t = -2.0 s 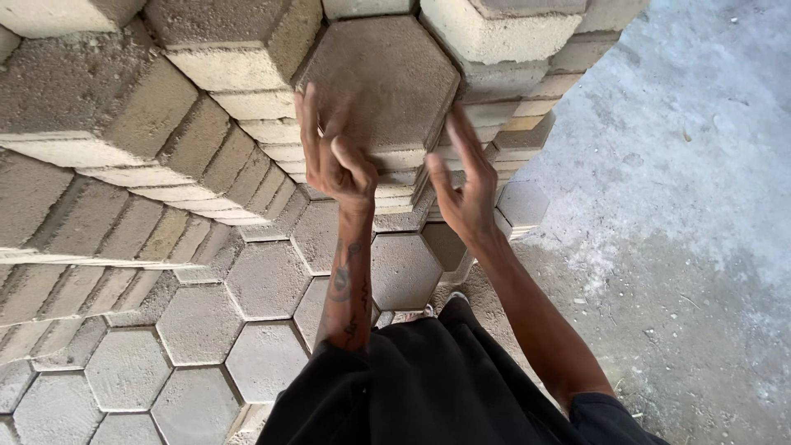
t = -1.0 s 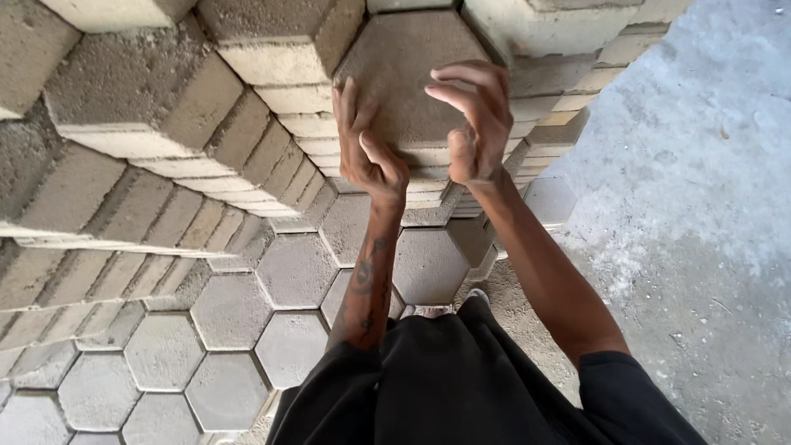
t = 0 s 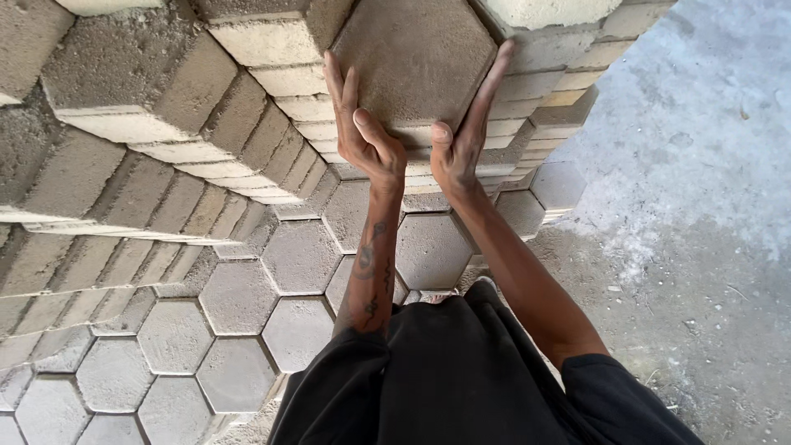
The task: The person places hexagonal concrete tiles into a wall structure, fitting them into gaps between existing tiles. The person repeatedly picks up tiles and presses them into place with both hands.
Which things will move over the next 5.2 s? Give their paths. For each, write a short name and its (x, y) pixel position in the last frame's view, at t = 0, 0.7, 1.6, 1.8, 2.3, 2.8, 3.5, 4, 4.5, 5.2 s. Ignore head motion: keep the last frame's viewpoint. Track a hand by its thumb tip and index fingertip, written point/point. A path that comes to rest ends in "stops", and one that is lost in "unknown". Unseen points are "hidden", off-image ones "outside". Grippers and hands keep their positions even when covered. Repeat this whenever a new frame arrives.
hexagonal concrete tile: (414, 59) (413, 58) (402, 90) (402, 90) hidden hidden hidden hidden hidden hidden
hexagonal concrete tile: (475, 228) (475, 228) (475, 228) (475, 228) (475, 228) (475, 228) (475, 228) (475, 228) (480, 237) (490, 248)
left hand: (356, 116)/(355, 69) (365, 138)/(345, 80) (421, 240)/(410, 211) (441, 246)/(434, 220) (450, 249)/(442, 223) (496, 264)/(496, 245) (477, 296)/(479, 295) (462, 282)/(462, 281) (459, 284)/(458, 282) (476, 249)/(470, 235)
right hand: (446, 132)/(507, 61) (437, 146)/(491, 80) (449, 215)/(457, 189) (463, 228)/(465, 208) (486, 239)/(476, 231) (538, 256)/(528, 254) (497, 219)/(499, 216) (480, 225)/(492, 219) (489, 237)/(501, 237) (505, 265)/(498, 275)

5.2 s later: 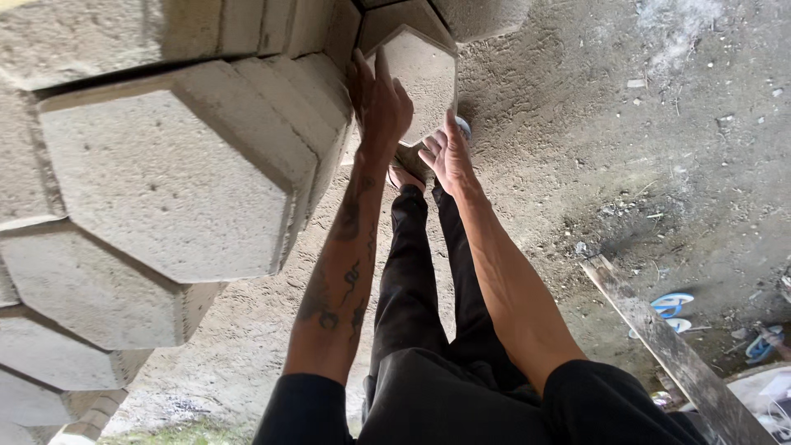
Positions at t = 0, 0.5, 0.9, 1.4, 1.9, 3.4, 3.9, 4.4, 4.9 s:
hexagonal concrete tile: (414, 84) (431, 65) (472, 40) (473, 45) (495, 102) hidden hidden hidden hidden
left hand: (394, 81)/(378, 47) (398, 52)/(377, 36) (423, 47)/(393, 38) (420, 48)/(390, 34) (456, 116)/(435, 88) unknown
right hand: (450, 117)/(446, 119) (457, 98)/(451, 113) (499, 54)/(490, 64) (502, 64)/(491, 64) (521, 117)/(516, 126) unknown

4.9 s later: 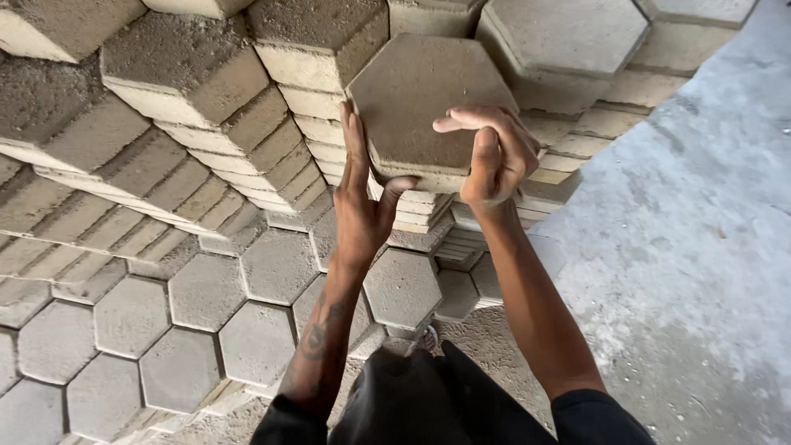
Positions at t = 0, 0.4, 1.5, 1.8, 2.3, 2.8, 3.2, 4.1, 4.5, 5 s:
hexagonal concrete tile: (429, 105) (434, 82) hidden hidden hidden hidden hidden hidden hidden hidden
hexagonal concrete tile: (403, 288) (403, 288) (403, 288) (403, 288) (400, 286) (420, 309) (423, 308) (422, 306) (406, 297) (327, 248)
left hand: (419, 180)/(352, 117) (422, 163)/(355, 94) (382, 230)/(373, 207) (376, 291)/(372, 278) (368, 321)/(370, 304) (371, 319)/(379, 302) (403, 313)/(408, 276) (388, 337)/(429, 284) (374, 338)/(406, 269) (307, 295)/(310, 228)
right hand: (486, 140)/(450, 120) (490, 109)/(453, 95) (479, 215)/(464, 201) (422, 271)/(440, 260) (422, 271)/(424, 277) (440, 311)/(454, 309) (431, 322)/(458, 314) (400, 343)/(445, 306) (383, 346)/(423, 293) (331, 298)/(334, 245)

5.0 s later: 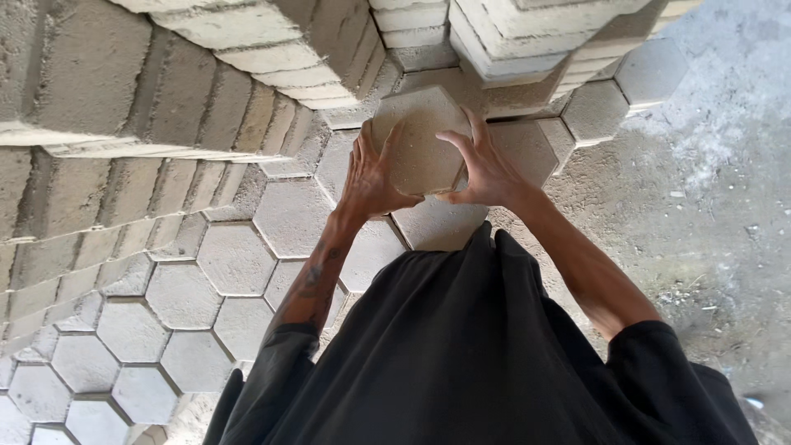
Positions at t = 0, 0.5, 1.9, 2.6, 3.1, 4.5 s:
hexagonal concrete tile: (419, 140) (420, 136) (406, 80) stops
hexagonal concrete tile: (522, 151) (522, 151) (512, 163) (537, 185) (554, 179) (414, 119)
left hand: (419, 205)/(401, 121) (429, 192)/(368, 156) (512, 177)/(528, 164) (520, 205)/(540, 141) (515, 219)/(559, 153) (419, 188)/(350, 138)
right hand: (447, 201)/(438, 135) (439, 190)/(470, 145) (543, 146)/(562, 134) (505, 225)/(571, 193) (524, 218)/(588, 184) (431, 187)/(482, 126)

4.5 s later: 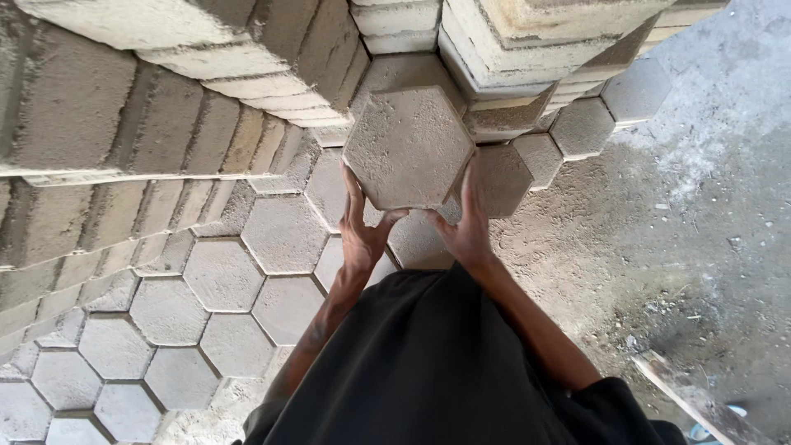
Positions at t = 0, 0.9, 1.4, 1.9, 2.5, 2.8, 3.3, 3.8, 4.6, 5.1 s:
hexagonal concrete tile: (408, 147) (410, 91) (432, 122) hidden hidden hidden hidden hidden hidden (467, 158)
hexagonal concrete tile: (502, 179) (502, 179) (502, 179) (502, 179) (502, 179) (493, 184) (507, 200) (509, 205) (555, 240) (576, 264)
left hand: (412, 214)/(344, 164) (411, 158)/(342, 112) (414, 175)/(355, 142) (473, 282)/(474, 263) (513, 257)/(506, 247) (514, 246)/(506, 240) (498, 234)/(476, 219) (524, 232)/(501, 236) (584, 285)/(524, 240) (583, 327)/(531, 265)
right hand: (424, 213)/(475, 155) (422, 159)/(468, 110) (440, 183)/(480, 124) (507, 262)/(509, 238) (526, 172)/(537, 159) (509, 173)/(525, 161) (526, 231)/(541, 176) (548, 222)/(518, 177) (593, 269)/(559, 218) (612, 312)/(607, 238)

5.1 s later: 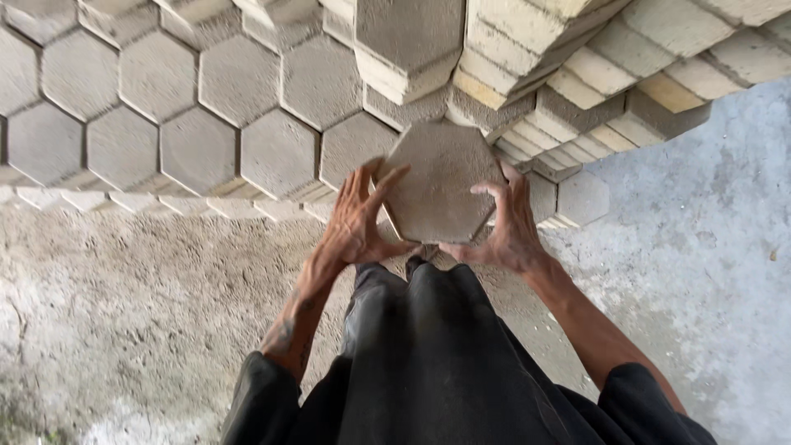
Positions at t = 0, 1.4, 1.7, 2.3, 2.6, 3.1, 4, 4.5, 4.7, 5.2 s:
hexagonal concrete tile: (439, 182) outside outside outside outside hidden hidden hidden hidden hidden
hexagonal concrete tile: (428, 161) (428, 161) (428, 161) (428, 161) (428, 161) (428, 161) (431, 172) (433, 177) (431, 179) (434, 184)
left hand: (415, 250)/(407, 161) (365, 50)/outside (360, 32)/outside (353, 27)/outside (358, 75)/(334, 37) (411, 209)/(416, 208) (423, 191)/(410, 189) (426, 198)/(418, 196) (432, 205)/(420, 204) (438, 222)/(416, 183)
right hand: (443, 251)/(475, 191) (386, 58)/(454, 40) (384, 43)/(453, 26) (375, 63)/(436, 39) (420, 88)/(441, 65) (463, 195)/(467, 195) (447, 176)/(460, 176) (438, 196)/(463, 168) (440, 204)/(458, 166) (454, 221)/(448, 176)

